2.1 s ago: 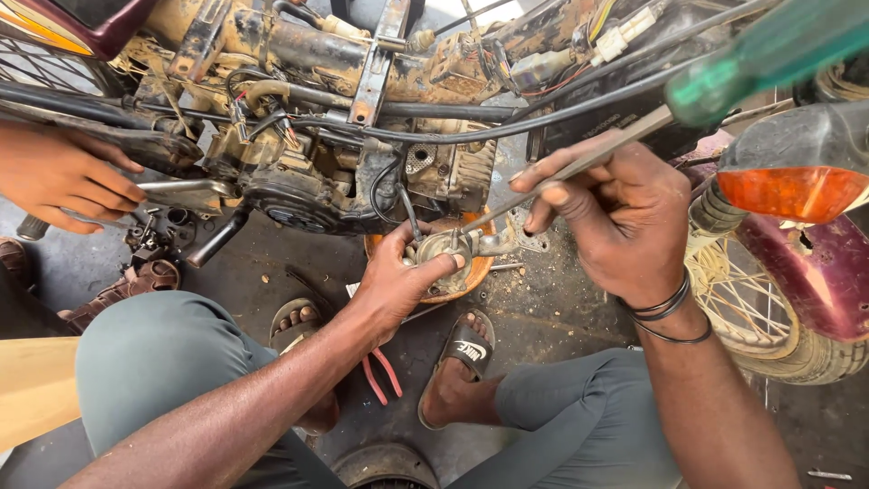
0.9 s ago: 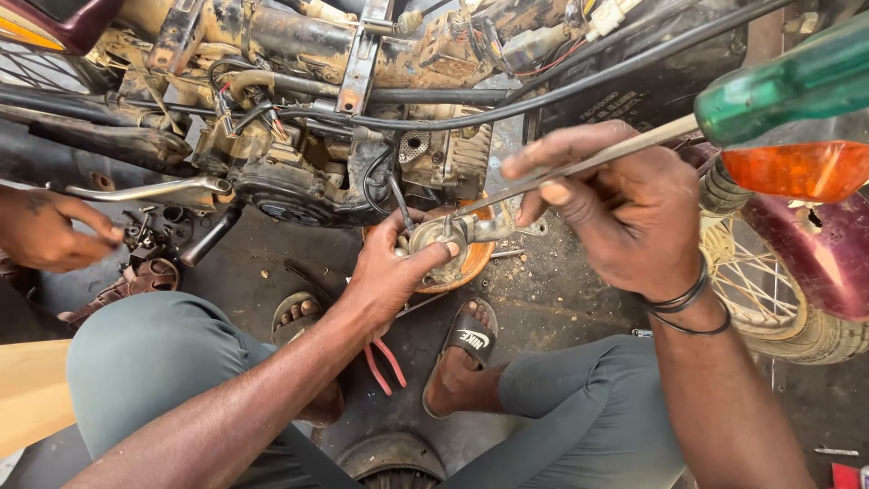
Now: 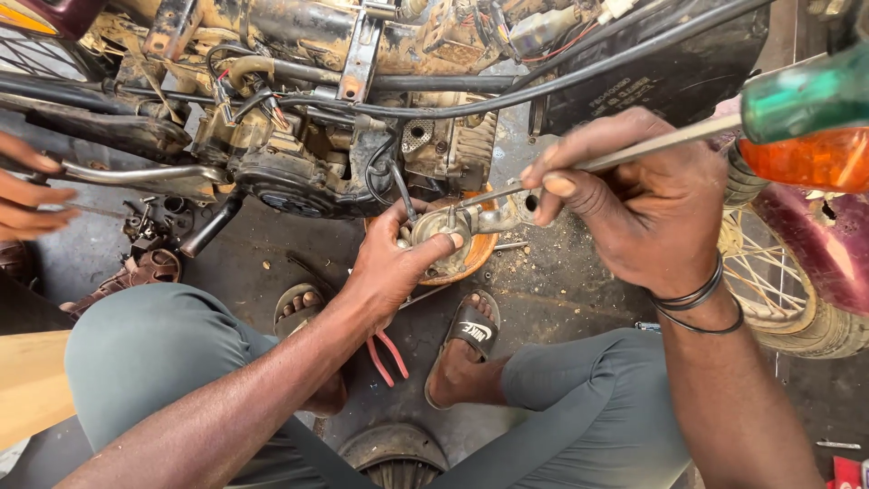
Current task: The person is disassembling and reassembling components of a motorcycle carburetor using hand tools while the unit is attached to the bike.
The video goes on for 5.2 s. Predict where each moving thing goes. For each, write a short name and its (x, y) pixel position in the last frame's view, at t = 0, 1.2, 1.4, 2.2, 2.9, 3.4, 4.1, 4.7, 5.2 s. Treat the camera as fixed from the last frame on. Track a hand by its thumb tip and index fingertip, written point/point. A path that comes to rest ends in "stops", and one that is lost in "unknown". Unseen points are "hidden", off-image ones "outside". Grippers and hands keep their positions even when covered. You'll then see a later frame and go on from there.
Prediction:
long green-handled screwdriver: (659, 143) (671, 123) (680, 126) (669, 148) (675, 166) (635, 179) (597, 177) (583, 214) (579, 217)
metal carburetor with intake pipe: (447, 234) (448, 234) (449, 234) (446, 234) (448, 235) (431, 210) (414, 195) stops
left hand: (451, 239)/(445, 219) (454, 241)/(447, 218) (455, 245)/(448, 220) (454, 242)/(446, 220) (458, 249)/(449, 219) (445, 236)/(413, 194) (423, 200)/(404, 186) stops
right hand: (554, 169)/(564, 148) (590, 142)/(603, 130) (586, 156)/(603, 136) (571, 176)/(578, 148) (547, 192)/(556, 177) (559, 173)/(578, 161) (606, 177)/(606, 158) (540, 216)/(562, 198) (521, 218)/(548, 204)

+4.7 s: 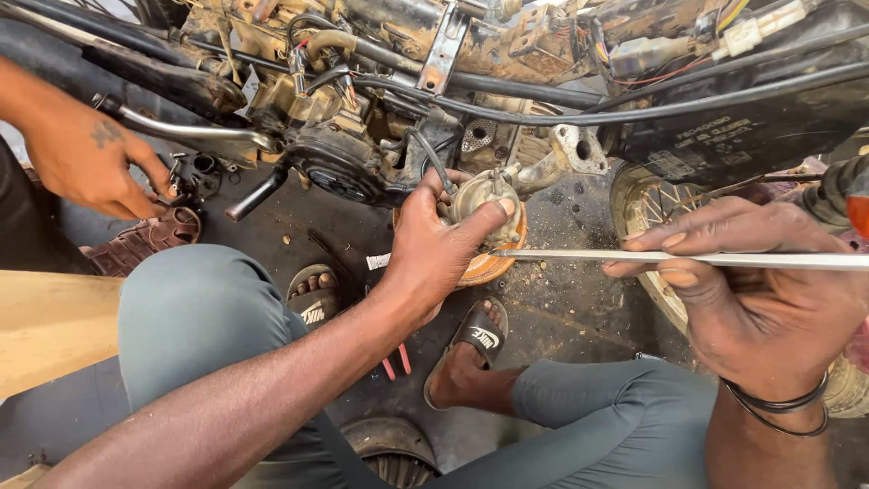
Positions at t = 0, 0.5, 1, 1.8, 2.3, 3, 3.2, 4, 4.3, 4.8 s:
long green-handled screwdriver: (720, 259) (706, 260) (696, 236) (719, 233) (718, 243) (746, 226) (740, 227) (736, 215) (744, 208) (726, 214)
right hand: (671, 252)/(692, 238) (640, 249)/(667, 240) (611, 245)/(614, 235) (757, 246)/(733, 218) (745, 255)/(726, 231) (703, 237)/(688, 205) (688, 232)/(709, 201) (688, 220)/(702, 185) (703, 235)/(711, 174) (693, 230)/(693, 188)

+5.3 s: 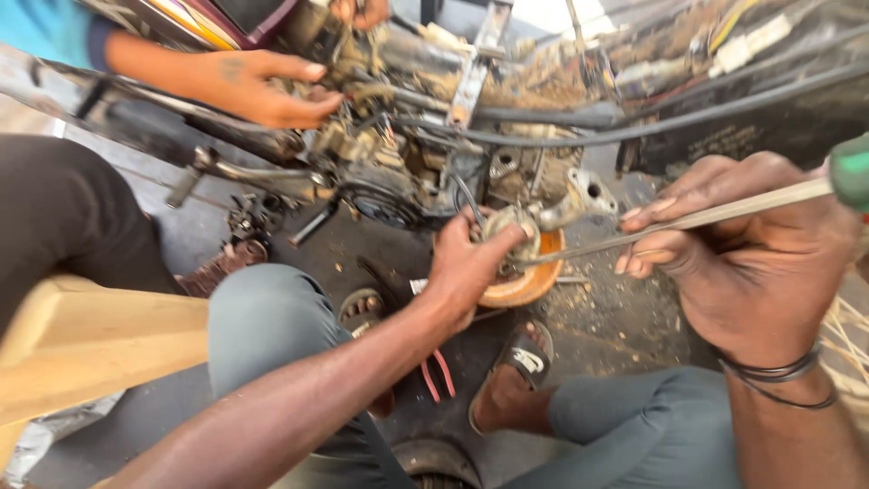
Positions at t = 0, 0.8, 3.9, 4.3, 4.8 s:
long green-handled screwdriver: (720, 213) (668, 216) hidden (604, 377) (580, 388)
metal carburetor with intake pipe: (516, 230) (516, 244) (474, 223) stops
left hand: (522, 231)/(508, 220) (522, 242)/(505, 229) (494, 234)/(462, 219) (496, 238)/(464, 212) (499, 240)/(468, 211)
right hand: (651, 229)/(669, 203) (641, 239)/(636, 212) unknown

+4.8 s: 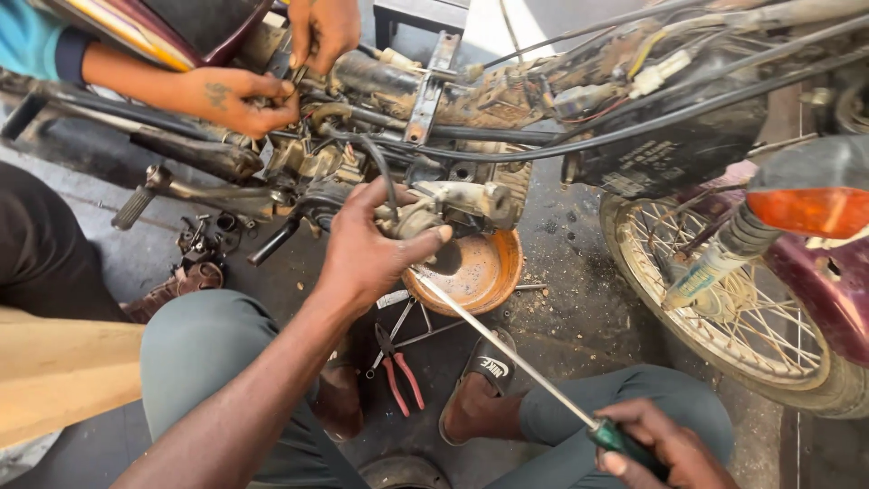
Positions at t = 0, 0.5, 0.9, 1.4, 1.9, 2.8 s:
long green-handled screwdriver: (536, 376) (524, 385) (523, 384) (536, 389) (544, 392) (549, 409)
metal carburetor with intake pipe: (425, 217) (424, 219) (423, 217) (436, 207) (442, 230) (454, 228)
left hand: (445, 237)/(414, 211) (446, 237)/(414, 206) (446, 239)/(405, 215) (461, 232)/(420, 191) (467, 250)/(430, 217) (472, 251)/(445, 216)
right hand: (611, 460)/(607, 422) (601, 458)/(584, 428) (584, 457)/(580, 414) unknown

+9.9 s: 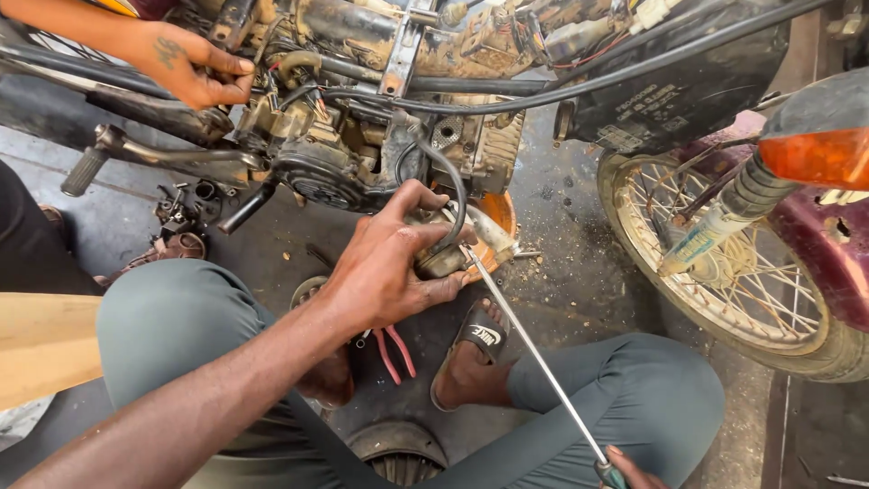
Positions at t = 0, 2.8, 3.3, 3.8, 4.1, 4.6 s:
long green-handled screwdriver: (557, 388) hidden hidden (576, 389) (569, 404) (565, 401)
metal carburetor with intake pipe: (455, 244) (474, 223) (476, 222) (452, 232) (448, 238) (452, 244)
left hand: (463, 285)/(470, 228) (492, 248)/(482, 208) (495, 248)/(482, 211) (475, 254)/(465, 212) (467, 257)/(456, 216) (467, 258)/(458, 224)

